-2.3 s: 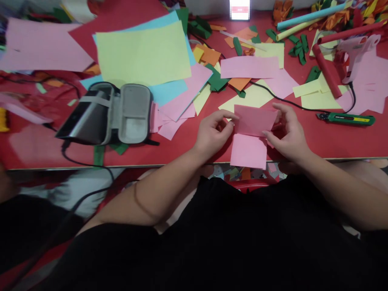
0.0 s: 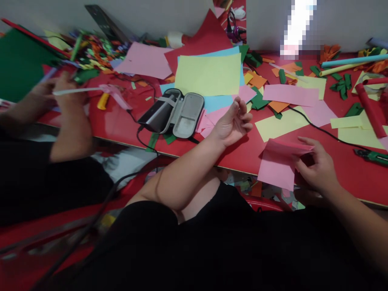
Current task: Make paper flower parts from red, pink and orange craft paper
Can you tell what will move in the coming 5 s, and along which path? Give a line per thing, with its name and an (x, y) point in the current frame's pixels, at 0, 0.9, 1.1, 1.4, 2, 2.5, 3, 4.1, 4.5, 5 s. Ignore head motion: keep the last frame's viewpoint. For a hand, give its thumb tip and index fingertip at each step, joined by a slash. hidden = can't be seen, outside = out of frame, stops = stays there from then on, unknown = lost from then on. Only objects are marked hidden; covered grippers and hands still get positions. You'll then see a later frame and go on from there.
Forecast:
green utility knife: (373, 157) (373, 157) (373, 157) (373, 157) (373, 157) (373, 157) outside (292, 150) (299, 153) (316, 156)
creased pink paper sheet: (280, 162) (280, 161) (280, 161) (280, 162) (282, 151) (286, 150) stops
left hand: (242, 94)/(245, 101) (240, 109)/(235, 112) (237, 113)/(232, 112) (231, 114)/(229, 113) (274, 144)/(266, 144) (273, 159)/(280, 144) (275, 164)/(283, 133) (278, 161)/(283, 132) (278, 159)/(282, 131) (275, 158)/(280, 130)
right hand: (294, 156)/(297, 139) (294, 155)/(296, 139) (294, 156)/(295, 140) (294, 155)/(295, 141) (293, 150)/(297, 141) (370, 144)/(377, 130) (368, 160)/(361, 153) (302, 153)/(291, 144) (305, 153)/(294, 147) (317, 156)/(308, 152)

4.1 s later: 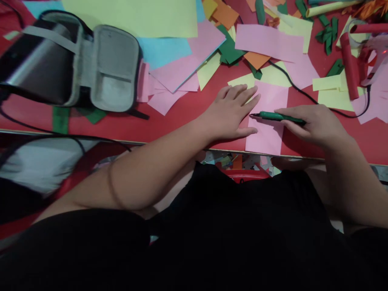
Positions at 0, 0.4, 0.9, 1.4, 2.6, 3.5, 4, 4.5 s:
green utility knife: (278, 117) (287, 120) (304, 123) hidden hidden (348, 117) stops
creased pink paper sheet: (267, 120) (267, 120) (267, 120) (267, 120) (266, 93) (282, 125) (283, 137) (287, 142)
small pink paper square: hidden hidden hidden hidden (333, 115) (311, 142) hidden hidden
left hand: (258, 133)/(263, 98) (258, 131)/(262, 97) (255, 131)/(259, 96) (255, 133)/(261, 96) (243, 98)/(247, 99) (261, 124)/(248, 120) (268, 130)/(258, 124) (275, 135)/(269, 128)
right hand: (284, 121)/(272, 113) (287, 121)/(276, 115) (299, 124)/(289, 120) unknown

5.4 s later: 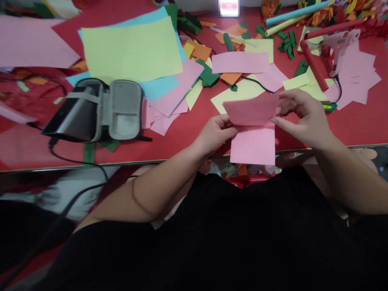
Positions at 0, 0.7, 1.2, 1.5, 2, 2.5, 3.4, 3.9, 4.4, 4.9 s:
green utility knife: (329, 107) (329, 107) (329, 107) (329, 107) (329, 107) (329, 107) (307, 104) (278, 112) (279, 118) (279, 123)
creased pink paper sheet: (253, 128) (254, 125) (257, 119) (253, 125) stops
left hand: (247, 130)/(244, 125) (246, 127)/(247, 124) (242, 126)/(239, 135) (244, 130)/(244, 132) (245, 133)/(240, 139) (240, 132)/(235, 111) (248, 145)/(251, 123) (249, 142)/(250, 120) (247, 142)/(252, 121) (249, 143)/(250, 115)
right hand: (269, 122)/(270, 101) (256, 125)/(259, 125) (259, 121)/(264, 121) (256, 126)/(263, 126) (256, 131)/(256, 124) (256, 129)/(264, 126) (311, 114)/(313, 105) (275, 125)/(284, 121) unknown

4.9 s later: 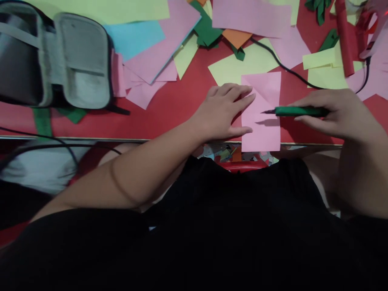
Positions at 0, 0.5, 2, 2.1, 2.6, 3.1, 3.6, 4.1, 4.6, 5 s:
green utility knife: (296, 112) (271, 112) (286, 111) (290, 111) (317, 110) (337, 102) stops
small pink paper square: hidden hidden hidden hidden hidden hidden (242, 165) (304, 70) (258, 99) (254, 104)
left hand: (252, 130)/(257, 96) (253, 131)/(258, 97) (252, 130)/(256, 96) (251, 130)/(256, 97) (251, 130)/(255, 96) (249, 130)/(256, 98) (248, 116)/(252, 100) (248, 114)/(253, 95) (251, 121)/(255, 89) (251, 124)/(254, 88)
right hand: (299, 116)/(286, 109) (277, 115)/(266, 109) (285, 114)/(273, 111) (290, 113)/(277, 111) (317, 115)/(307, 109) (268, 149)/(262, 137) (254, 172)/(256, 176) (301, 99)/(296, 98) (265, 103)/(266, 80) (261, 108)/(262, 84)

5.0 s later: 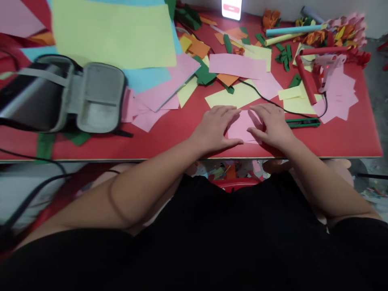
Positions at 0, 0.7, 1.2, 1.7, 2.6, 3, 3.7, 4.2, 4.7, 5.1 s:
small pink paper square: (244, 125) (245, 127) (246, 125) (252, 125) (248, 128) (247, 129) (250, 132) (247, 142) (243, 133) (247, 137)
left hand: (242, 142)/(243, 113) (237, 116)/(235, 115) (232, 110)/(230, 113) (241, 125)/(238, 117) (240, 125)/(239, 124) (240, 125)/(240, 123) (242, 128)/(240, 126) (238, 134)/(237, 136) (230, 126)/(229, 127) (231, 136)/(231, 136)
right hand: (250, 129)/(249, 110) (256, 117)/(252, 114) (253, 121)/(251, 113) (262, 116)/(261, 114) (253, 126)/(255, 117) (256, 124)/(255, 114) (256, 127)/(259, 121) (253, 135)/(257, 131) (254, 134)/(257, 133) (257, 131)/(256, 135)

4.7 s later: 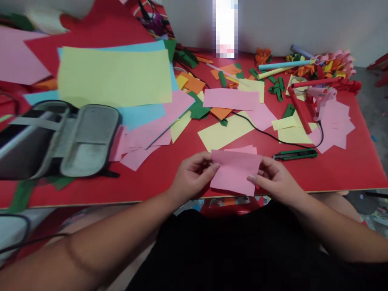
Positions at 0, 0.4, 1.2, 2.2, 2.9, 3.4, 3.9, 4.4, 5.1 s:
small pink paper square: (235, 172) (239, 176) (237, 183) (235, 172) (232, 173) (241, 170) (242, 169) (239, 170) (240, 173)
left hand: (220, 166)/(221, 164) (222, 176)/(223, 175) (225, 182)/(231, 179) (240, 193)/(236, 201) (240, 195)/(241, 194) (236, 193)/(244, 192) (216, 171)/(216, 182) (204, 178)/(201, 175) (193, 181)/(200, 166)
right hand: (246, 177)/(250, 171) (249, 174)/(250, 172) (244, 185)/(249, 175) (251, 172)/(252, 171) (239, 195)/(230, 177) (250, 181)/(245, 160) (251, 183)/(248, 157) (249, 182)/(247, 159) (246, 184)/(244, 163)

